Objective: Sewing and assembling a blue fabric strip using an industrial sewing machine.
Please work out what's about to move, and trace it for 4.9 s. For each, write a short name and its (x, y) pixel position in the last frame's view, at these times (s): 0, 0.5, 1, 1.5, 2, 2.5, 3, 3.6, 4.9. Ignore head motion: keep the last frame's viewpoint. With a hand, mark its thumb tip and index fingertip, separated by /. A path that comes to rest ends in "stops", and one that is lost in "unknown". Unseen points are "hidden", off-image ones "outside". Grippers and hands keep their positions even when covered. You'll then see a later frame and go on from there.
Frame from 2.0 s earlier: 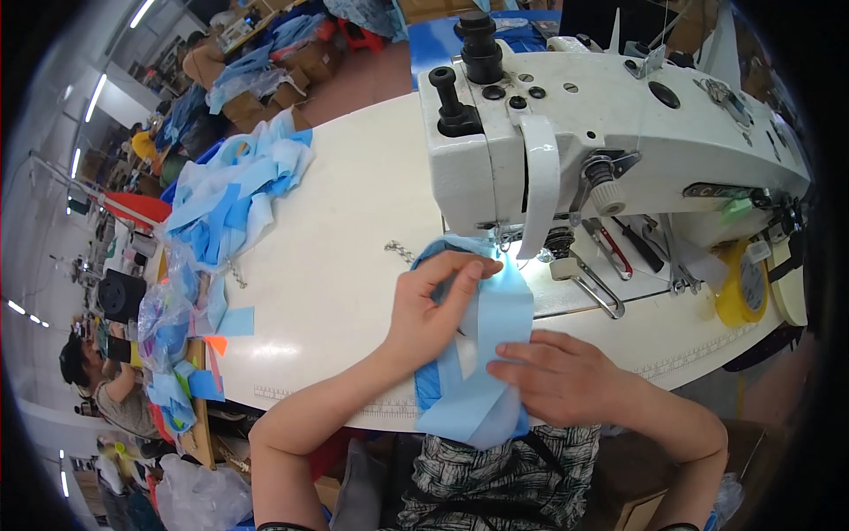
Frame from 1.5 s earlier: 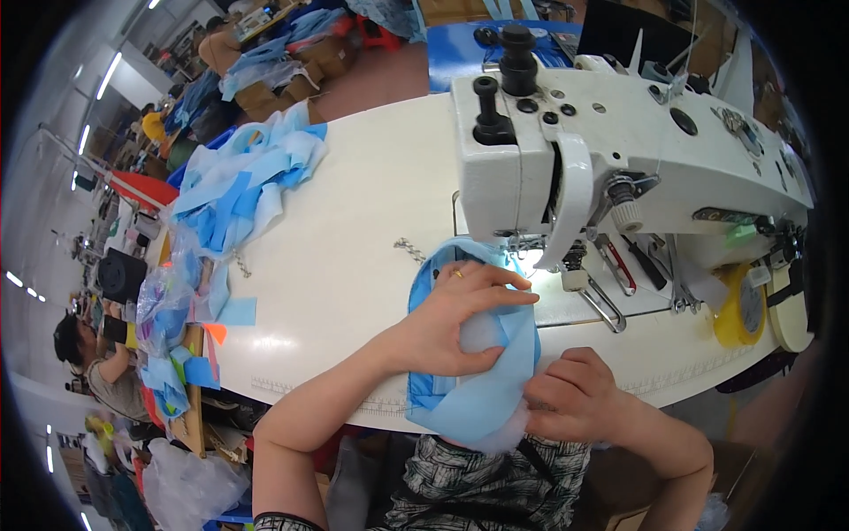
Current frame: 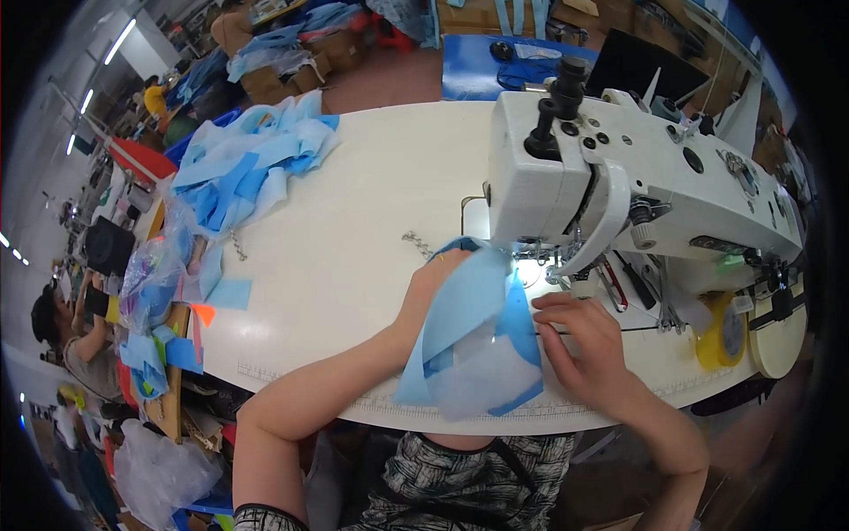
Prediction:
blue fabric strip with white lining: (475, 332) (467, 334) (466, 333) (465, 333) (473, 340) (473, 351) (472, 353) (465, 351) (461, 340)
left hand: (486, 295)/(488, 269) (489, 304)/(485, 274) (489, 294)/(488, 270) (493, 299)/(491, 273) (491, 308)/(499, 282) (485, 316)/(506, 287) (482, 325)/(507, 301) (472, 326)/(509, 307) (473, 314)/(501, 298)
right hand: (543, 334)/(547, 316) (502, 342)/(494, 317) (499, 345)/(487, 334) (502, 351)/(484, 341) (536, 367)/(525, 358) (517, 373)/(510, 353) (512, 374)/(518, 349) (501, 387)/(493, 358) (512, 374)/(504, 344)

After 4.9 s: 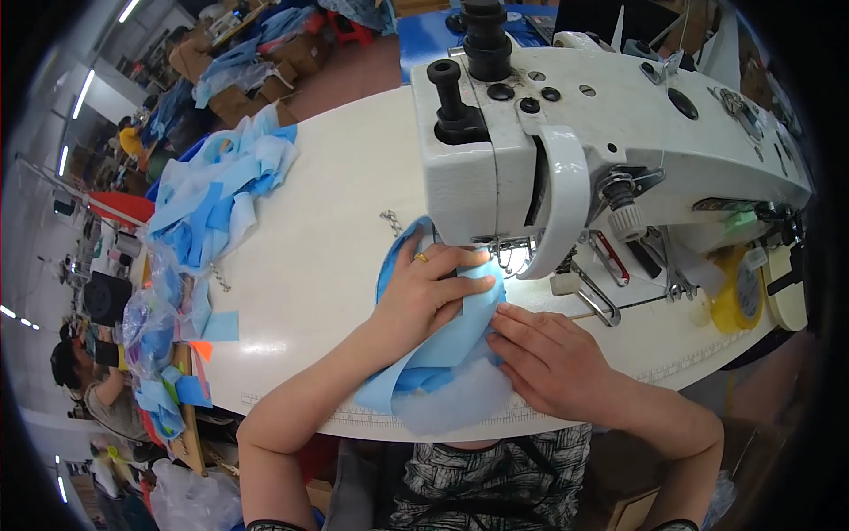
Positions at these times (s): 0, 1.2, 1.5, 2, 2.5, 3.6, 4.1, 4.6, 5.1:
blue fabric strip with white lining: (451, 340) (449, 340) (453, 328) (459, 318) (434, 377) (471, 374) (476, 364) (466, 358) (466, 357)
left hand: (462, 309)/(488, 289) (470, 314)/(490, 299) (465, 301)/(488, 286) (431, 329)/(436, 323) (395, 492)/(423, 434) (443, 489)/(479, 457) (473, 320)/(471, 305) (470, 344)/(487, 296) (479, 343)/(495, 303)
right hand: (510, 368)/(496, 340) (507, 370)/(491, 337) (516, 358)/(499, 321) (529, 364)/(497, 326) (497, 372)/(467, 338) (482, 425)/(471, 395) (508, 426)/(496, 407) (513, 388)/(492, 362) (512, 387)/(506, 374)

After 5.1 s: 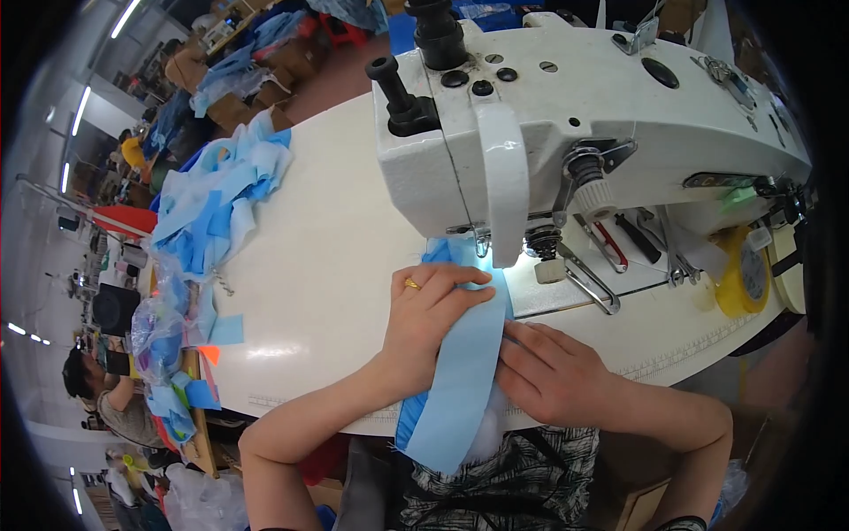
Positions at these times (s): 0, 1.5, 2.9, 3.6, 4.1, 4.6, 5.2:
blue fabric strip with white lining: (464, 350) (459, 353) (456, 340) (457, 323) (449, 329) (463, 360) (471, 362)
left hand: (477, 336)/(491, 295) (474, 317)/(486, 293) (461, 294)/(486, 286) (454, 281)/(474, 256) (443, 447)/(438, 421) (450, 462)/(468, 467) (447, 445)/(447, 433)
right hand: (512, 379)/(505, 367) (516, 364)/(511, 341) (517, 355)/(504, 331) (514, 353)/(499, 322) (510, 364)/(505, 342) (490, 411)/(487, 383) (502, 433)/(479, 421)

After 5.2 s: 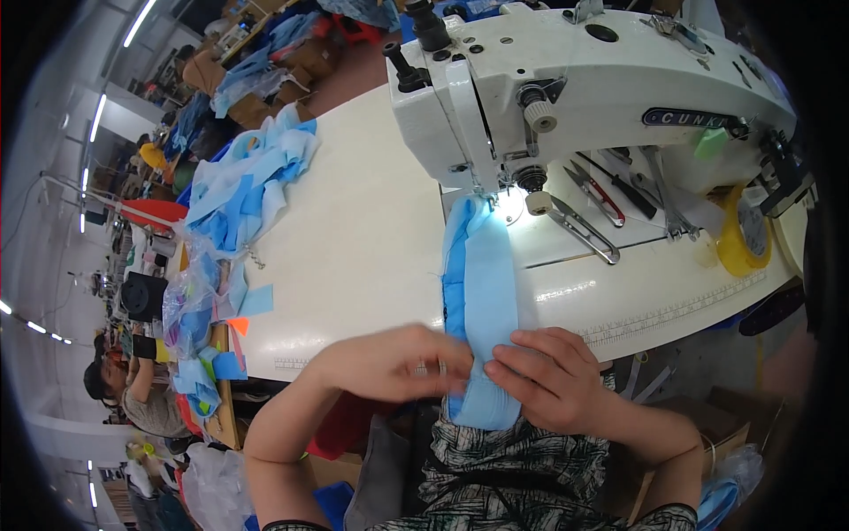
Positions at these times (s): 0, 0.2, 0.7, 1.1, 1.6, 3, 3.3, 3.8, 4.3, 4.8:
blue fabric strip with white lining: (483, 311) (490, 311) (502, 311) (522, 292) (514, 298) (496, 307) (490, 308) stops
left hand: (461, 390)/(462, 381) (478, 321)/(489, 303) (489, 314)/(500, 271) (502, 314)/(537, 301) (489, 337)/(500, 327) (498, 291)/(507, 279) (501, 316)/(507, 303) (460, 288)/(476, 285) (475, 280)/(466, 291) (464, 240)/(462, 254)
right hand: (514, 384)/(491, 366) (512, 386)/(490, 365) (528, 387)/(505, 371) (552, 368)/(550, 333) (531, 386)/(525, 360) (513, 387)/(494, 377) (503, 389)/(494, 375) (496, 393)/(488, 382) (499, 388)/(493, 375) (505, 390)/(507, 383)

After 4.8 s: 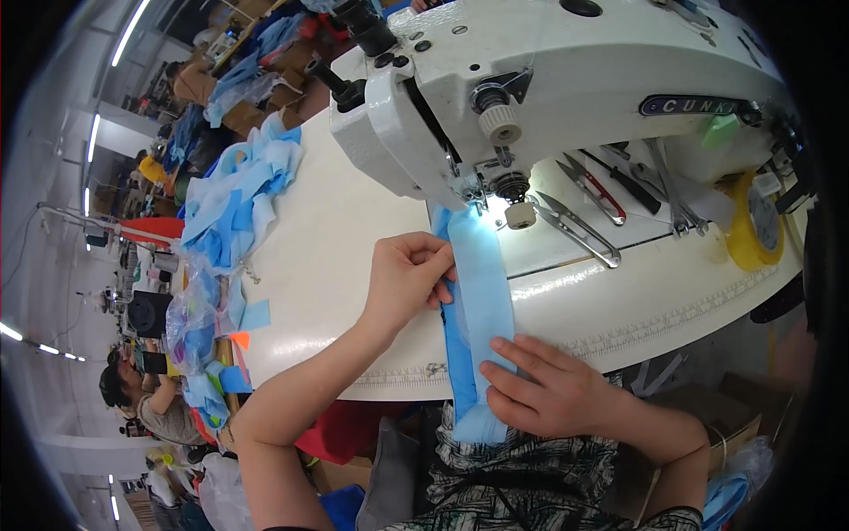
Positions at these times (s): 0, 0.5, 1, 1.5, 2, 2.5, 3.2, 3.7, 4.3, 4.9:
blue fabric strip with white lining: (478, 319) (477, 322) (481, 320) (477, 313) (479, 305) (477, 301) (478, 315) (483, 313) (473, 313) (472, 318)
left hand: (454, 245)/(453, 259) (457, 255)/(450, 272) (479, 271)/(485, 245) (481, 267)/(489, 238) (453, 299)/(447, 278) (417, 293)/(422, 284) (455, 310)/(480, 289) (468, 311)/(503, 278) (459, 304)/(466, 286) (460, 310)/(486, 283)
right hand: (502, 400)/(503, 394) (493, 412)/(499, 400) (501, 406)/(502, 397) (503, 403)/(490, 388) (518, 381)/(499, 361) (533, 367)/(506, 348) (498, 397)/(484, 376) (503, 382)/(492, 355) (491, 396)/(486, 372) (491, 397)/(479, 372)

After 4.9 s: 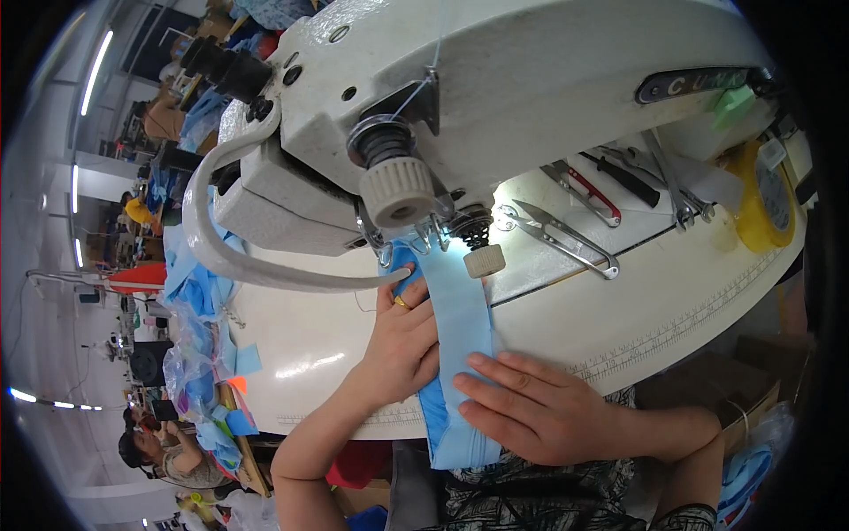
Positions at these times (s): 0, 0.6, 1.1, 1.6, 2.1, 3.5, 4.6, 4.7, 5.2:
blue fabric strip with white lining: (459, 348) (470, 346) (461, 346) (460, 355) (453, 348) (474, 346) (467, 334) (468, 330) (466, 337)
left hand: (446, 337)/(470, 306) (454, 343)/(462, 324) (437, 329)/(469, 297) (457, 335)/(487, 320) (455, 335)/(463, 330) (478, 334)/(489, 305) (440, 271)/(432, 261) (442, 266)/(435, 258) (429, 268)/(422, 264)
right hand: (488, 430)/(472, 408) (510, 408)/(499, 386) (503, 413)/(497, 396) (505, 427)/(490, 416) (507, 353)/(498, 336) (532, 347)/(518, 325) (526, 345)/(516, 329) (524, 345)/(515, 327) (517, 337)/(518, 320)

